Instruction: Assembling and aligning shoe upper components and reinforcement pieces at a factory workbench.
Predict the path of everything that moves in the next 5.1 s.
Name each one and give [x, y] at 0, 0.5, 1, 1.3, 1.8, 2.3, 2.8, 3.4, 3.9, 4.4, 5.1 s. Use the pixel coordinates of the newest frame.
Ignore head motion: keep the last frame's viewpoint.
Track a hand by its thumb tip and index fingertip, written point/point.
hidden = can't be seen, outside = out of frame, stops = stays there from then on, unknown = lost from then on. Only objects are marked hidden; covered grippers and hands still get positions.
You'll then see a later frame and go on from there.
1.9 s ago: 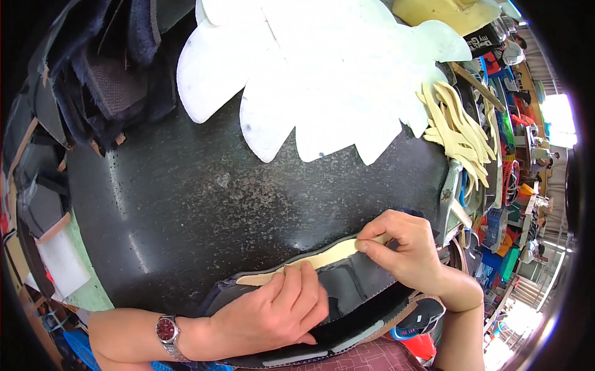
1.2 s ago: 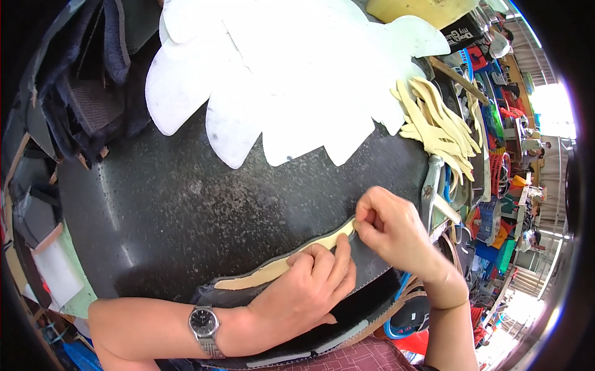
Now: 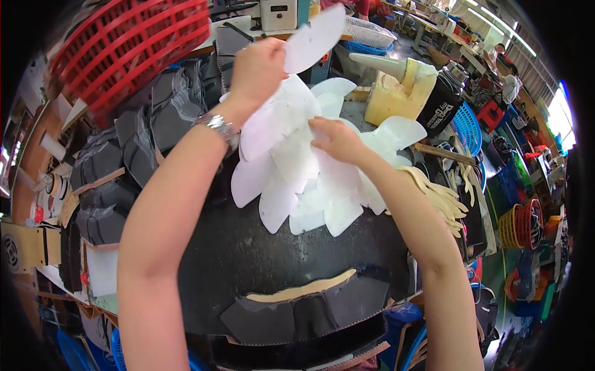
yellow foam strip: [303, 290] [303, 290] [303, 290] [303, 290] [303, 290] [303, 290] [303, 290] [287, 235] [297, 304] hidden hidden
grey shoe upper with navy fur lining: [309, 313] [309, 313] [297, 322] [244, 302] [254, 301] [248, 298] [250, 304] [279, 244] [283, 289] [303, 346] [284, 338]
white notched reinforcement piece: [313, 39] [318, 264] [302, 296] [304, 309] [310, 312] [299, 308] [283, 300] [281, 272] [337, 320] hidden hidden
left hand: [282, 58]/[285, 54] [304, 370]/[316, 359] [274, 315]/[288, 301] [257, 309]/[288, 296] [281, 316]/[281, 297] [275, 311]/[285, 296] [305, 318]/[313, 306] [297, 320]/[301, 307] [329, 355]/[325, 313] [312, 338]/[305, 320] [244, 314]/[239, 296]
right hand: [313, 136]/[309, 121] [351, 240]/[333, 225] [311, 279]/[311, 278] [307, 289]/[311, 287] [329, 299]/[332, 293] [327, 315]/[324, 299] [328, 310]/[316, 294] [332, 298]/[323, 283] [300, 274]/[297, 248] [326, 328]/[312, 305] [316, 329]/[295, 319]

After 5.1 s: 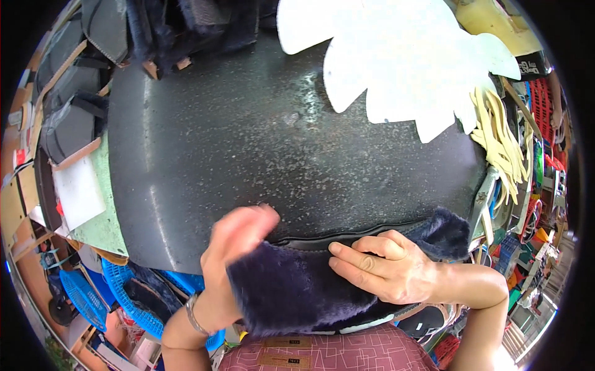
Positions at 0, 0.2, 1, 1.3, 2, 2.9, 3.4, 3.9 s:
grey shoe upper with navy fur lining: [316, 283] [309, 284] [364, 254] [373, 259] [398, 262] [323, 270] [274, 345] [154, 296]
stack of fur-lined shoe uppers: [349, 323] [349, 323] [349, 323] [349, 323] [349, 323] [331, 324] [303, 363] [156, 281]
left hand: [265, 249]/[261, 224] [270, 256]/[281, 234] [330, 289]/[363, 248] [347, 291]/[385, 254] [368, 292]/[401, 252] [285, 321]/[317, 313] [281, 318]/[292, 326] [189, 290]/[169, 289]
right hand: [363, 277]/[340, 262] [350, 280]/[328, 268] [445, 232]/[461, 197] [425, 238]/[422, 216] [435, 250]/[433, 227] [384, 304]/[365, 305] [391, 304]/[370, 305] [289, 285]/[255, 283]

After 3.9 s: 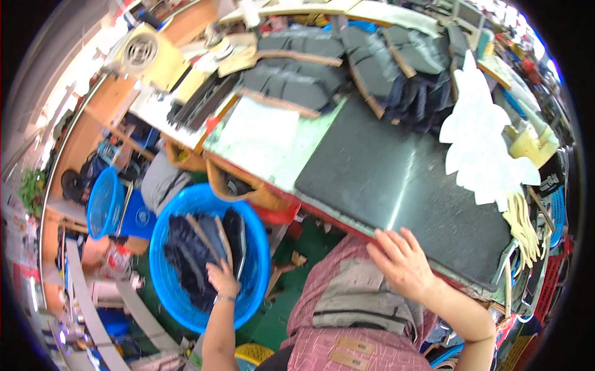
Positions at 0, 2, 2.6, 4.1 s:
grey shoe upper with navy fur lining: [193, 255] [209, 236] stops
stack of fur-lined shoe uppers: [212, 246] [230, 242] stops
stack of grey shoe uppers: [290, 83] [303, 144] [312, 124] [338, 116]
left hand: [233, 275]/[219, 259] [269, 189]/[259, 169] [260, 135]/[255, 133] [275, 59]/[273, 60]
right hand: [386, 268]/[373, 249] [374, 132]/[379, 89] [367, 103]/[355, 68] [417, 55]/[409, 54]

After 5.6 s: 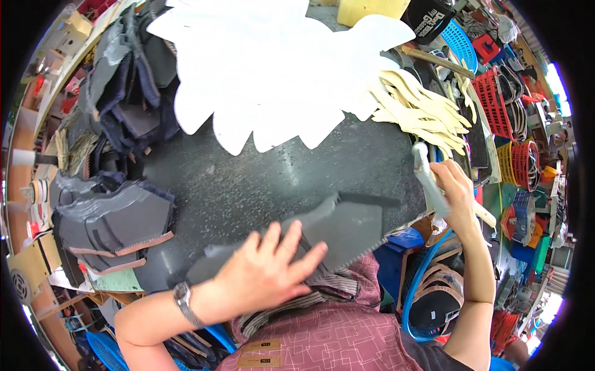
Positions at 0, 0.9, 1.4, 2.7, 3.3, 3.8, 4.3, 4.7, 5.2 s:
metal hammer with wooden handle: [430, 183] [380, 222] [382, 230] [373, 222] [357, 235] [340, 259] [326, 267] [326, 265] [343, 251]
grey shoe upper with zipper: [321, 237] [307, 255] [292, 261] [341, 253] [277, 267] [305, 281] [306, 280] [299, 279] [321, 261]
left hand: [295, 291]/[317, 247] [330, 209]/[327, 207] [321, 229]/[320, 221] [323, 243]/[325, 228] [321, 253]/[319, 241] [298, 268]/[302, 254] [282, 280]/[289, 261] [281, 280]/[282, 266] [301, 255]/[297, 246]
right hand: [430, 189]/[429, 168] [390, 240]/[387, 222] [390, 239]/[390, 221] [382, 238]/[379, 219] [370, 247]/[369, 230] [359, 265]/[356, 248] [349, 274]/[344, 256] [348, 275]/[341, 257] [366, 266]/[354, 248]

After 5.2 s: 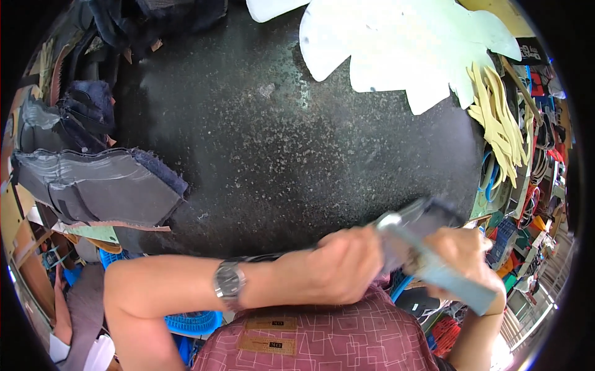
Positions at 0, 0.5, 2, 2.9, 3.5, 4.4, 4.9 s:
metal hammer with wooden handle: [426, 262] [424, 240] [403, 269] [429, 247] [397, 262] [382, 270] [379, 272]
grey shoe upper with zipper: [381, 255] [375, 258] [365, 268] [392, 247] [357, 262] [340, 269] [351, 269]
left hand: [357, 239]/[356, 228] [360, 225]/[367, 218] [328, 253]/[336, 235] [357, 237]/[362, 226] [325, 255]/[320, 249] [304, 255]/[306, 238] [316, 262]/[318, 249]
right hand: [419, 270]/[417, 249] [428, 242]/[436, 222] [403, 270]/[410, 250] [420, 260]/[421, 236] [404, 255]/[412, 245] [377, 274]/[382, 256] [379, 275]/[383, 253]

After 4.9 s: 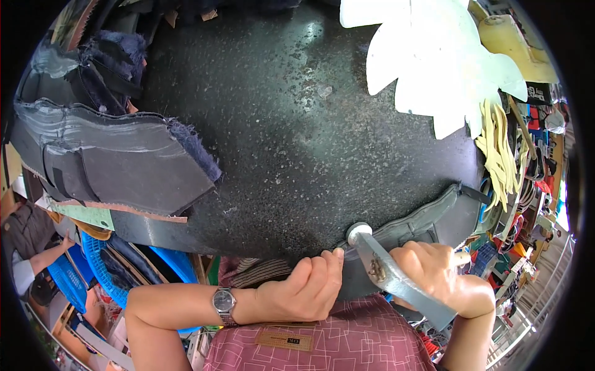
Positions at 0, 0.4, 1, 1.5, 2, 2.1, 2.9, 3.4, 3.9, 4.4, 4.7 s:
metal hammer with wooden handle: [390, 275] [386, 279] [536, 257] [123, 27] hidden [507, 268] [427, 263] [423, 268] [441, 254] [428, 251] [410, 274]
grey shoe upper with zipper: [358, 274] [382, 244] [424, 196] [172, 119] [324, 94] stops
grey shoe upper with tan edge: [107, 160] [107, 160] [107, 160] hidden [359, 252] [353, 258] [393, 251] [353, 263] [386, 300] [393, 276] [351, 260]
left hand: [329, 266]/[333, 253] [329, 265]/[337, 249] [352, 222]/[380, 178] [59, 215]/[33, 199] [377, 228]/[373, 209] [367, 227]/[359, 206] [390, 131]/[412, 81] [396, 215]/[405, 214] [427, 242]/[420, 237] [383, 267]/[407, 245] [387, 213]/[387, 192]
right hand: [389, 279]/[396, 258] [394, 280]/[396, 261] [516, 246]/[532, 218] [113, 87]/[141, 62] unknown

